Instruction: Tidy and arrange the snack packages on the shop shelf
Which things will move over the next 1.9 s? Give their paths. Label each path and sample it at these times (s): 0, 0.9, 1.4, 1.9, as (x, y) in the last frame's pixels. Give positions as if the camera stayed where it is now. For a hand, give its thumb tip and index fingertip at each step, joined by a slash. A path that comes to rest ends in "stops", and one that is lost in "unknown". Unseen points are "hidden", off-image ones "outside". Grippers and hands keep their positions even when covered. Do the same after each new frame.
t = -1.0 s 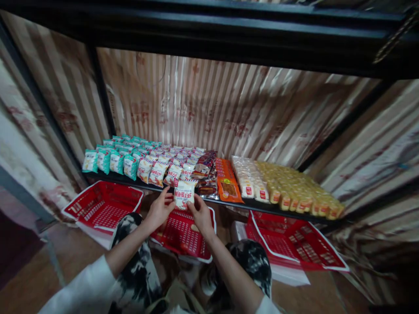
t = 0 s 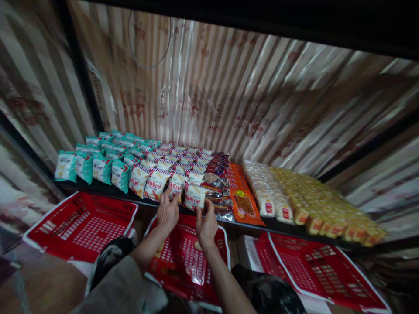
left hand: (174, 203)/(180, 193) (187, 208)/(192, 197) (190, 209)/(195, 198) (193, 209)/(199, 198)
right hand: (200, 207)/(205, 200) (198, 207)/(201, 202) (201, 213)/(200, 202) (229, 194)/(225, 182)

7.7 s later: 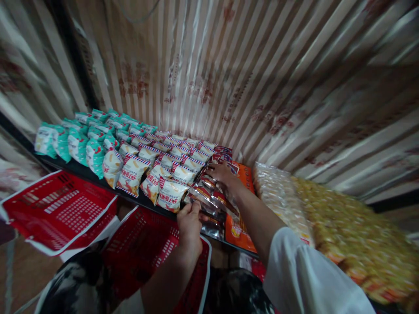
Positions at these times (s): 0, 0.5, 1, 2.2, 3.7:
stack of dark red and silver snack packets: (211, 197) (211, 196) (210, 189) (221, 187) (217, 188)
left hand: (204, 197)/(202, 208) (218, 210)/(217, 221) (218, 219)/(222, 204) (226, 220)/(218, 190) (223, 218)/(219, 195)

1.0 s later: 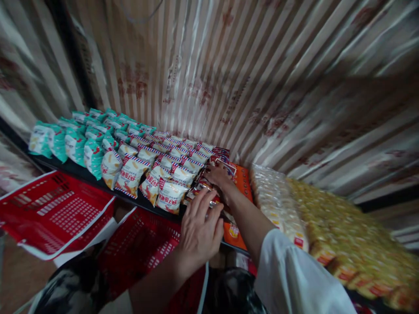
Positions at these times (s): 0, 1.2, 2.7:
stack of dark red and silver snack packets: (209, 190) (220, 188) (215, 189)
left hand: (218, 220)/(222, 205) (225, 220)/(217, 191) (222, 218)/(218, 195)

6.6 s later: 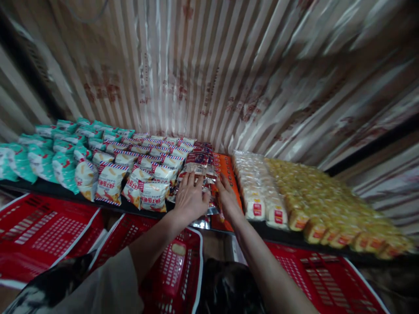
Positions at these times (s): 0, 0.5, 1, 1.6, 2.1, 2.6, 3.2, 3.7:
stack of dark red and silver snack packets: (200, 179) (198, 182) (198, 178) (194, 185) stops
left hand: (208, 192)/(202, 175) (200, 187)/(201, 177) (200, 188)/(200, 177) (175, 225)/(182, 224) (92, 292)/(114, 279) outside/(22, 306) (81, 275)/(100, 266) (81, 204)/(95, 202)
right hand: (218, 179)/(220, 172) (213, 189)/(214, 184) (211, 196)/(216, 186) (187, 258)/(197, 232) outside/(137, 299) outside/(63, 290) (96, 249)/(119, 224) (80, 206)/(114, 190)

